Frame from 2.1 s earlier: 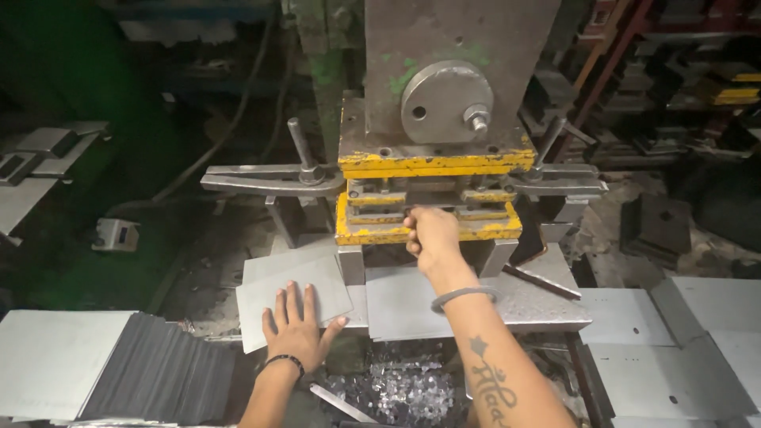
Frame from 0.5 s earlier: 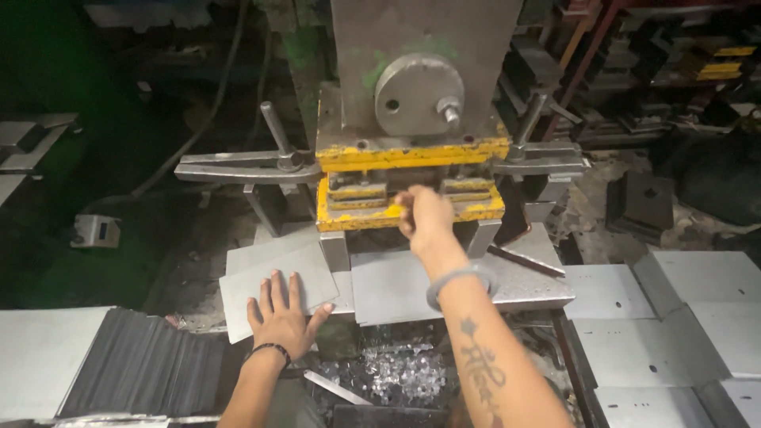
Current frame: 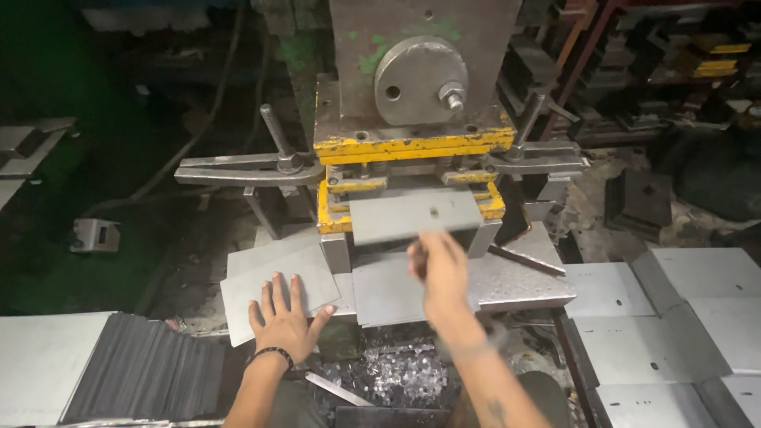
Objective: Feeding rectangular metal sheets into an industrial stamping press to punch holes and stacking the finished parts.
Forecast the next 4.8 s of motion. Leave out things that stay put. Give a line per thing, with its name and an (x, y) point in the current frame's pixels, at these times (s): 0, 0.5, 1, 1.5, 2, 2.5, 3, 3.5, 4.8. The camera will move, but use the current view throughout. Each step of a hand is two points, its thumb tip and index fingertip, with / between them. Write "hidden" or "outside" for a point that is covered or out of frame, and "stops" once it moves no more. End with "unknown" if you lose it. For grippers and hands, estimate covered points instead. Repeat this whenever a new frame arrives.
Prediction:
rectangular grey metal sheet: (414, 214) (414, 283) (401, 287) (401, 287) (401, 287) (401, 287) (401, 287) (401, 287) hidden
rectangular grey metal sheet: (279, 294) (278, 289) (240, 301) (416, 262) (407, 196) (407, 196) (413, 192) (411, 197) (417, 277)
left hand: (330, 309)/(291, 276) (246, 327)/(229, 331) (192, 333)/(204, 331) (336, 286)/(347, 286) (327, 253)/(340, 248) (345, 297)/(317, 268) (352, 302)/(319, 269) stops
right hand: (425, 236)/(419, 241) (426, 312)/(417, 324) (435, 329)/(423, 342) (405, 320)/(392, 303) (406, 196)/(402, 203) (410, 189)/(404, 198) (412, 188)/(403, 198) (409, 202)/(405, 203) (426, 312)/(425, 320)

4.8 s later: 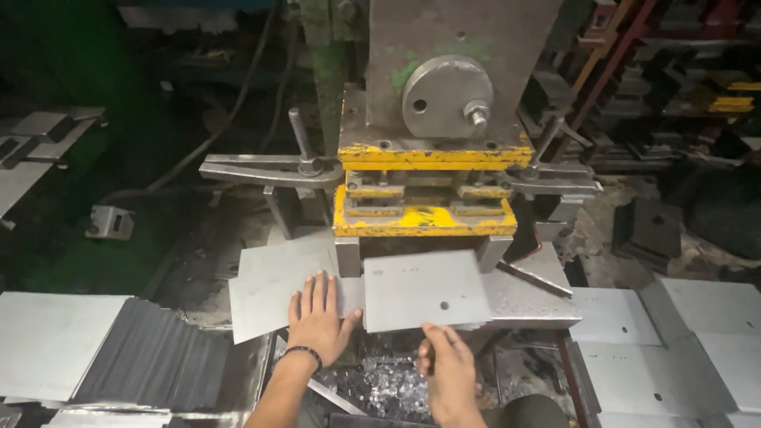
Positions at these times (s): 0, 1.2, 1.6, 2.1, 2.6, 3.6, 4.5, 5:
rectangular grey metal sheet: (424, 289) (410, 301) (410, 301) (410, 301) (410, 301) hidden hidden hidden
rectangular grey metal sheet: (285, 294) (425, 228) (425, 206) (424, 201) (424, 200) (416, 297) stops
rectangular grey metal sheet: (282, 254) (282, 254) (282, 254) (289, 274) (280, 308) (310, 283) (427, 202) (423, 200)
left hand: (356, 313)/(327, 277) (364, 245)/(367, 244) (330, 256)/(343, 253) (325, 285)/(307, 262) (329, 343)/(320, 295) (297, 304)/(297, 287) (343, 254)/(357, 251) (350, 311)/(319, 277)
right hand: (432, 325)/(430, 333) (425, 260)/(417, 260) (414, 202)/(413, 207) (421, 199)/(418, 210) (419, 201)/(416, 210) (430, 333)/(426, 355) (416, 205)/(413, 206) (421, 199)/(416, 206)

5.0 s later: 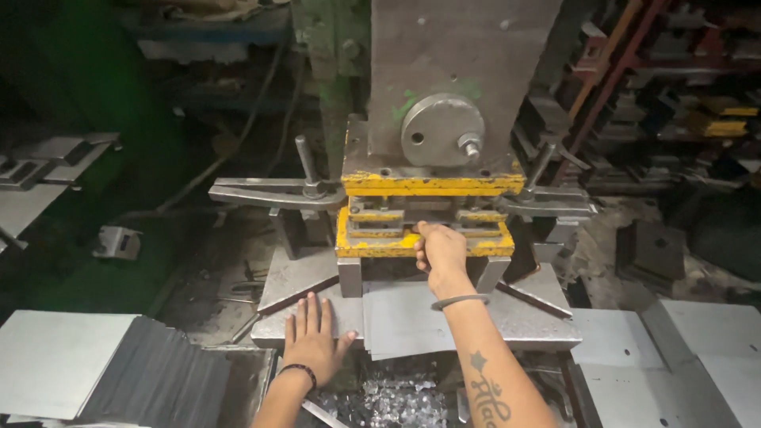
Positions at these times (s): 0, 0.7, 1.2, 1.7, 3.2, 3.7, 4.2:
rectangular grey metal sheet: (423, 226) (425, 223) (426, 310) (423, 320) hidden hidden hidden
stack of punched metal sheets: (413, 323) (413, 323) (413, 323) (422, 321) (420, 298) (431, 297) (461, 294)
left hand: (352, 334)/(321, 299) (360, 337)/(322, 299) (352, 327)/(323, 297) (400, 319)/(383, 325) (364, 336)/(347, 306) (390, 314)/(364, 282) (399, 314)/(371, 278)
right hand: (422, 224)/(416, 231) (425, 219)/(424, 223) (432, 350)/(425, 356) (417, 388)/(409, 401) (437, 316)/(433, 289) (465, 311)/(474, 284) (470, 315)/(483, 294)

